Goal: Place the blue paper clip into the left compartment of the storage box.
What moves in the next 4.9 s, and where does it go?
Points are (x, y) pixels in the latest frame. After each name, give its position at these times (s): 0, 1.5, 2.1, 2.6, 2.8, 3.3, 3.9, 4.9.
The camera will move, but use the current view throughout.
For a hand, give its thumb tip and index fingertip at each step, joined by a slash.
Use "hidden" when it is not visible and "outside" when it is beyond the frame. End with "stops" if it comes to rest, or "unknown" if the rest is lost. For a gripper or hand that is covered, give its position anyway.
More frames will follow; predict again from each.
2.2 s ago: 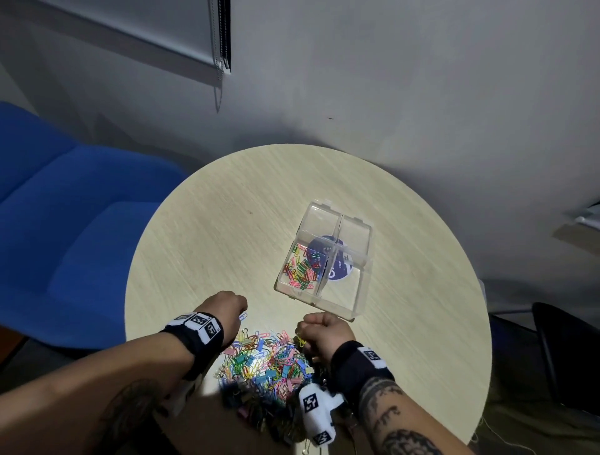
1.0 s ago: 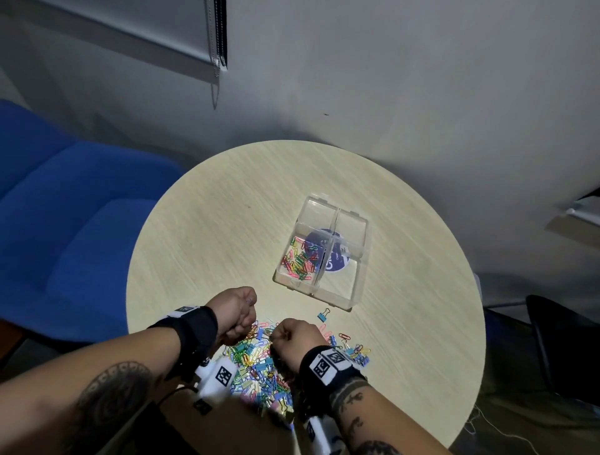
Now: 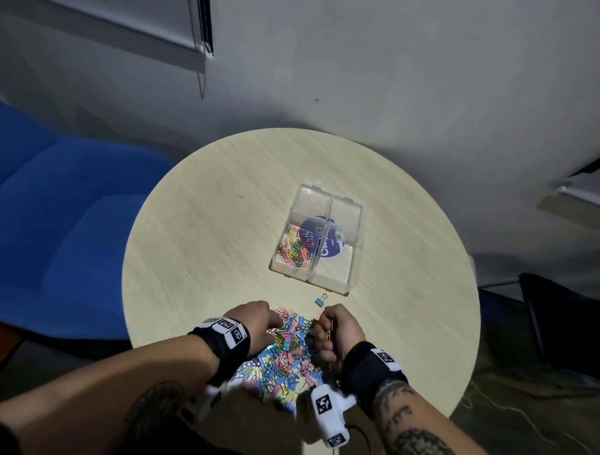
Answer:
left hand: (275, 336)/(282, 320) (285, 246)/(289, 249) (299, 228)/(305, 236) (315, 323)/(324, 318) (322, 322)/(322, 322) (325, 325)/(316, 319) (312, 325)/(312, 320) (273, 321)/(289, 314)
right hand: (322, 315)/(329, 327) (314, 252)/(311, 242) (350, 283)/(348, 277) (358, 360)/(345, 337) (355, 347)/(344, 336) (349, 327)/(344, 323) (350, 341)/(357, 333) (316, 333)/(316, 324)

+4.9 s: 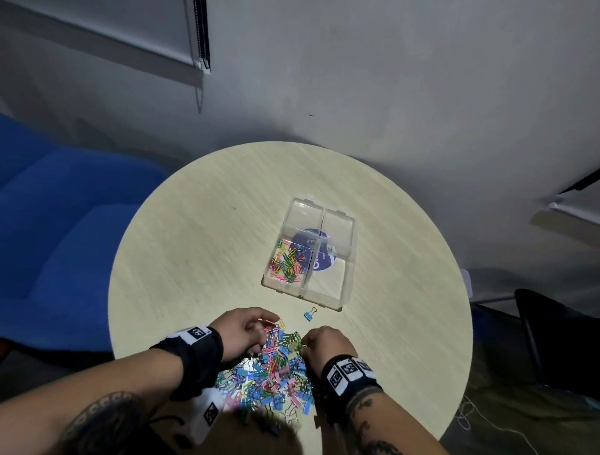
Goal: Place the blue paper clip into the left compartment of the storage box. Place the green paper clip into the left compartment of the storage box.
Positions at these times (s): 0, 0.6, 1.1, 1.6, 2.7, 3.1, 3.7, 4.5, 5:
green paper clip: hidden hidden hidden (312, 344) (327, 326) hidden hidden hidden hidden
left hand: (259, 335)/(275, 328) (295, 324)/(293, 332) (300, 335)/(296, 328) (297, 343)/(295, 344) (288, 310)/(285, 309) (272, 264)/(275, 267) (277, 226)/(289, 237) (256, 339)/(252, 328) (247, 332)/(254, 330)
right hand: (303, 347)/(304, 338) (318, 339)/(314, 356) (333, 356)/(330, 366) (319, 348)/(315, 348) (320, 311)/(323, 323) (304, 284)/(292, 281) (313, 259)/(306, 245) (297, 345)/(286, 338) (301, 340)/(294, 338)

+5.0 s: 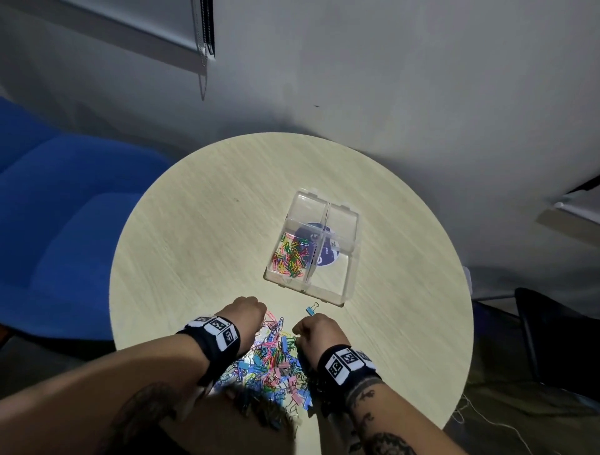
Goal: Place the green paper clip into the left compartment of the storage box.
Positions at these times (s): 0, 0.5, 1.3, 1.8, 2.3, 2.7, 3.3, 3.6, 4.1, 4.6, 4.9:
left hand: (249, 326)/(256, 324) (246, 316)/(264, 323) (268, 323)/(262, 333) (259, 318)/(261, 325) (227, 313)/(228, 319) (191, 328)/(200, 322) (219, 317)/(227, 315) (249, 314)/(249, 319) (229, 318)/(227, 327) (234, 312)/(233, 320) (255, 294)/(259, 299)
right hand: (303, 336)/(296, 333) (303, 344)/(298, 344) (325, 341)/(314, 336) (335, 337)/(326, 339) (276, 319)/(278, 330) (248, 349)/(251, 338) (273, 335)/(264, 336) (296, 338)/(290, 340) (256, 340)/(264, 332) (261, 331)/(263, 339) (294, 308)/(301, 315)

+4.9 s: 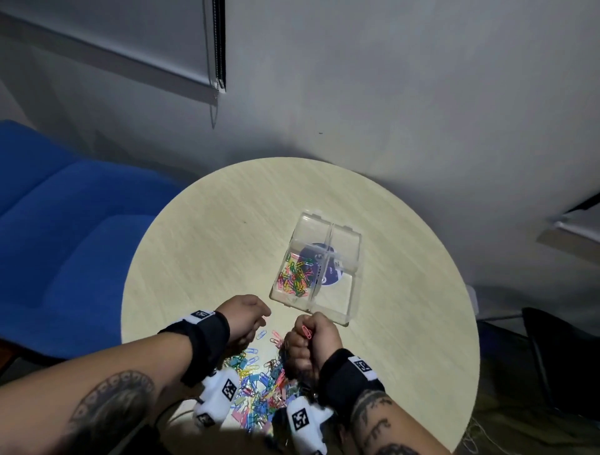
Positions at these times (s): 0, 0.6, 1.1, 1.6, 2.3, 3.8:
left hand: (263, 313)/(266, 319) (300, 241)/(300, 254) (256, 279)/(260, 283) (209, 349)/(220, 336) (220, 351)/(216, 353) (234, 342)/(228, 334)
right hand: (300, 327)/(307, 334) (321, 281)/(310, 275) (316, 264)/(311, 257) (273, 348)/(264, 339) (266, 361)/(264, 351) (289, 342)/(285, 348)

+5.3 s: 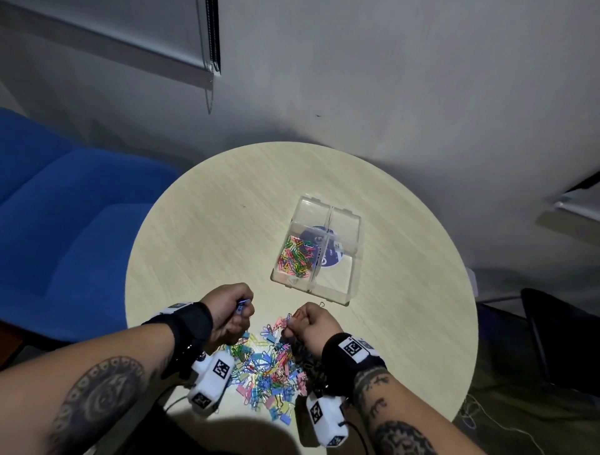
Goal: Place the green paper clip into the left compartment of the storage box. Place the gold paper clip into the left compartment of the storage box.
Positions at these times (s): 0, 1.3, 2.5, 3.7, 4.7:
left hand: (252, 303)/(243, 309) (295, 220)/(299, 231) (204, 351)/(216, 334) (214, 331)/(209, 330) (201, 319)/(208, 319)
right hand: (290, 318)/(296, 323) (318, 243)/(315, 240) (220, 414)/(226, 402) (267, 304)/(263, 313) (256, 309)/(258, 316)

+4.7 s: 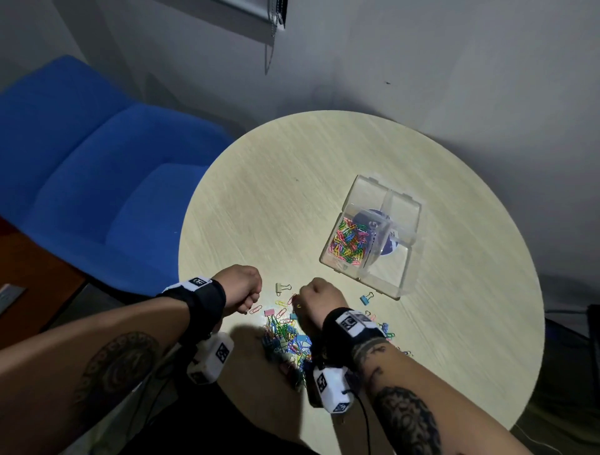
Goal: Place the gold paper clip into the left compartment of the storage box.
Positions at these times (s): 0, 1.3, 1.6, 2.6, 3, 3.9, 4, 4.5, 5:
left hand: (250, 292)/(258, 294) (259, 304)/(250, 306) (256, 294)/(261, 296) (340, 250)/(346, 246) (336, 241)/(360, 230) (276, 294)/(282, 287) (278, 289)/(277, 289) (263, 293)/(265, 290) (274, 296)/(278, 291)
right hand: (305, 291)/(307, 298) (297, 306)/(296, 299) (286, 307)/(283, 302) (377, 250)/(377, 252) (368, 226)/(366, 233) (312, 287)/(301, 284) (308, 304)/(291, 293) (305, 318)/(302, 300) (338, 290)/(343, 292)

